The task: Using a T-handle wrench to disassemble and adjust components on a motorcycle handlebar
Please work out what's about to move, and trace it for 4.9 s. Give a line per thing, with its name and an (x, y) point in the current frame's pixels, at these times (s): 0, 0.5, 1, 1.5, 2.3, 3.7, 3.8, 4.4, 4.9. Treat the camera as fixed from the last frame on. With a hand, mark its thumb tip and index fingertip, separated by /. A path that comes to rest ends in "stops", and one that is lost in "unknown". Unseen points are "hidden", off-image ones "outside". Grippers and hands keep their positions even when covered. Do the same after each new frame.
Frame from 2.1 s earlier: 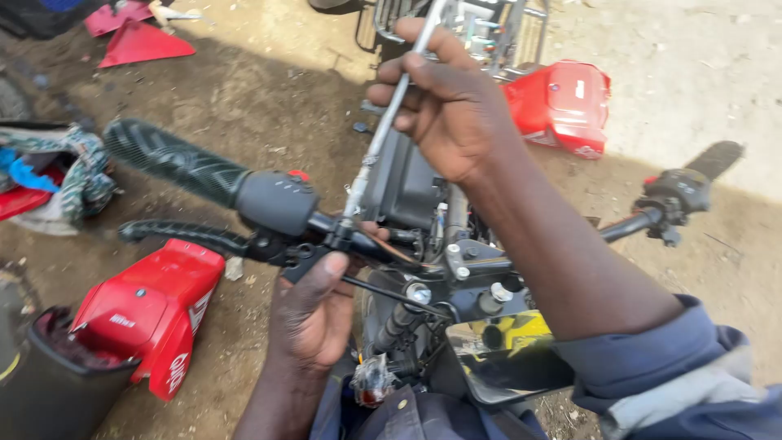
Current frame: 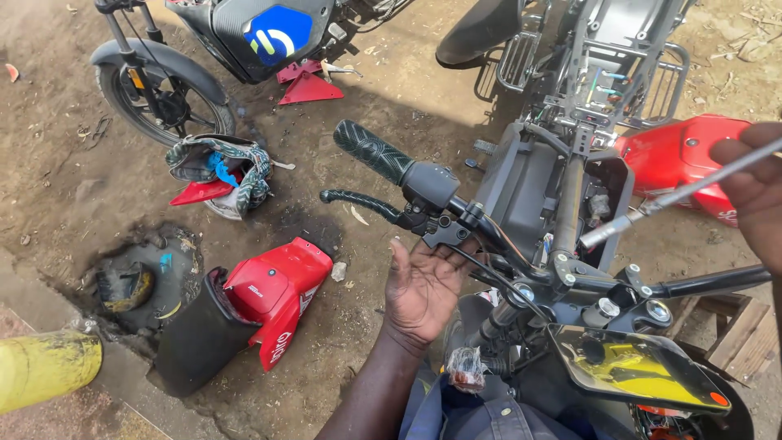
silver T-handle socket wrench: (696, 186) (590, 113) (593, 118) (594, 119) (597, 114) (589, 108) (588, 107) (593, 114) (596, 109)
black handlebar clamp bracket: (447, 232) (466, 227) (465, 226) (466, 226) (473, 224) (475, 228) stops
left hand: (395, 243)/(447, 223) (460, 228)/(494, 223) (400, 224)/(434, 247) (433, 217)/(491, 209) (478, 228)/(501, 215) (482, 235)/(493, 199) stops
right hand: outside/(769, 128) (602, 94)/(605, 90) (610, 94)/(610, 92) (608, 97)/(611, 97) (610, 92)/(613, 93) (598, 86)/(591, 79) (602, 91)/(585, 74) (596, 88)/(594, 85) (600, 86)/(590, 77)

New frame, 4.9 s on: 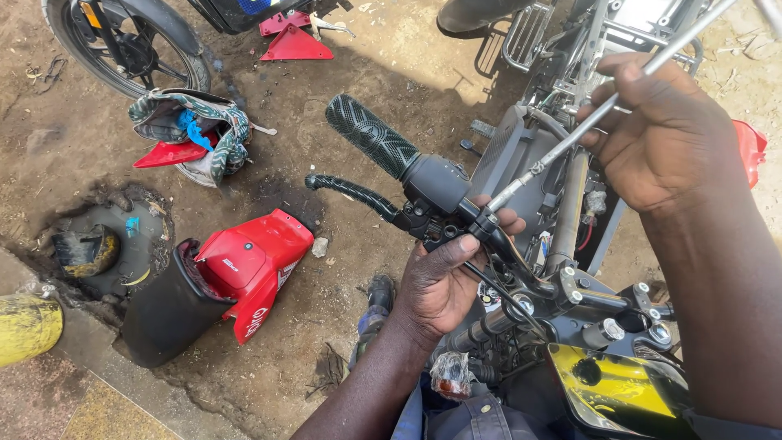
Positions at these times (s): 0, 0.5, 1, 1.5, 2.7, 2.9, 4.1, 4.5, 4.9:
silver T-handle socket wrench: (611, 104) (666, 91) (624, 106) (621, 103) (624, 105) (633, 108) (537, 194) (549, 223) (547, 165)
right hand: (620, 77)/(608, 66) (708, 45)/(713, 30) (635, 71)/(646, 69) (639, 88)/(623, 53) (637, 92)/(648, 42) (646, 71)/(638, 56) (510, 219)/(481, 178) (496, 233)/(474, 202) (511, 201)/(520, 206)

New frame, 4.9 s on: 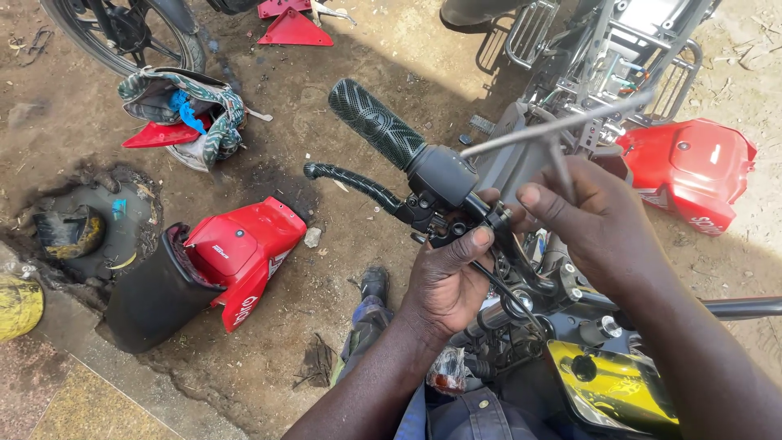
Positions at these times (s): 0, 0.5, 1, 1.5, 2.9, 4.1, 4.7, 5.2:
silver T-handle socket wrench: (561, 159) (513, 186) (540, 189) (571, 155) (541, 168) (523, 181) (605, 159) (716, 235)
black handlebar clamp bracket: (472, 229) (474, 230) (473, 230) (474, 230) (476, 230) (476, 232) (445, 231) (448, 235)
small black clamp cap with bolts: (497, 216) (497, 216) (497, 216) (497, 216) (508, 222) (508, 223) (603, 242) (691, 259)
left hand: (487, 235)/(492, 197) (490, 233)/(492, 197) (489, 230)/(482, 188) (491, 228)/(492, 199) (501, 235)/(490, 187) (496, 235)/(499, 203) (477, 246)/(458, 219) (471, 248)/(421, 242)
right hand: (522, 194)/(530, 200) (504, 211)/(540, 224) (500, 210)/(541, 230) (520, 184)/(517, 206) (489, 200)/(493, 204) (506, 247)/(483, 190) (597, 195)/(600, 159) (701, 276)/(686, 232)

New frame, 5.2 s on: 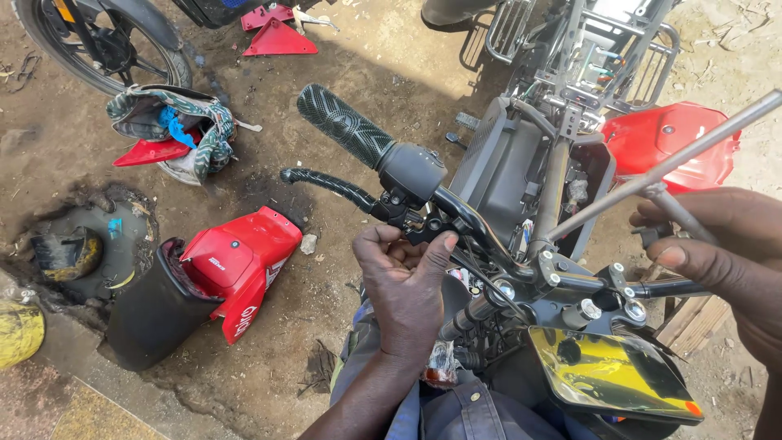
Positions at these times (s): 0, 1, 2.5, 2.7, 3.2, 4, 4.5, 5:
silver T-handle socket wrench: (678, 210) (685, 239) (634, 278) (623, 284) (651, 281) (714, 310) (714, 293) (708, 302)
black handlebar clamp bracket: (425, 229) (534, 289) (570, 302) (568, 302) (582, 312) stops
small black clamp cap with bolts: (654, 235) (643, 264) (621, 314) (619, 313) (635, 326) stops
left hand: (448, 239)/(400, 237) (533, 306)/(510, 288) (612, 344)/(589, 286) (616, 342)/(577, 285) (615, 361)/(575, 298) (620, 371)/(576, 300) (614, 365)/(571, 299) (615, 365)/(574, 300)
right hand: (665, 250)/(651, 209) (675, 299)/(656, 230) (640, 329)/(628, 277) (637, 335)/(621, 286) (698, 350)/(647, 257) (646, 323)/(640, 308) (665, 293)/(659, 315) (654, 296)/(697, 348)

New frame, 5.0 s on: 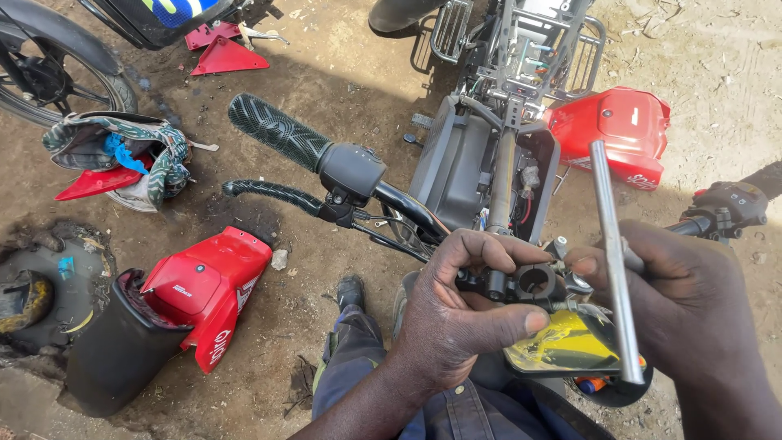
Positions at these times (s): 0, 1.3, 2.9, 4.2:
silver T-handle socket wrench: (621, 257) (630, 316) (772, 246) outside
black handlebar clamp bracket: (511, 285) (528, 286) (507, 265) hidden
left hand: (540, 323)/(503, 270) (562, 318)/(521, 279) (516, 285)/(506, 266) (556, 269)/(596, 208)
right hand: (576, 258)/(617, 300) (582, 317)/(605, 316) (682, 253)/(701, 292) outside

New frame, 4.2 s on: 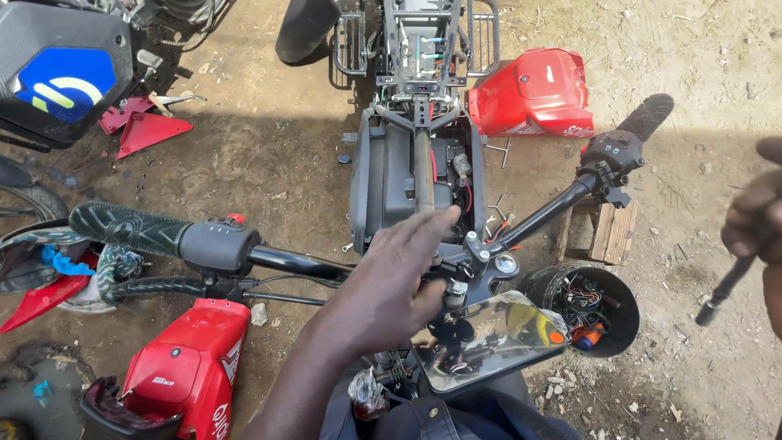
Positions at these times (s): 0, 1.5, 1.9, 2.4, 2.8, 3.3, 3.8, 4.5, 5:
silver T-handle socket wrench: (736, 271) (520, 78) (534, 73) (542, 75) (527, 112) (538, 62) (548, 48) (546, 64) hidden
left hand: (442, 279)/(461, 208) (471, 1)/(462, 13) outside outside (459, 44)/(435, 39) outside outside outside unknown
right hand: (753, 197)/(749, 137) (612, 193)/(606, 187) (615, 191)/(606, 188) (613, 192)/(609, 191) (615, 191)/(610, 191) (611, 194)/(603, 187) (614, 190)/(601, 181) stops

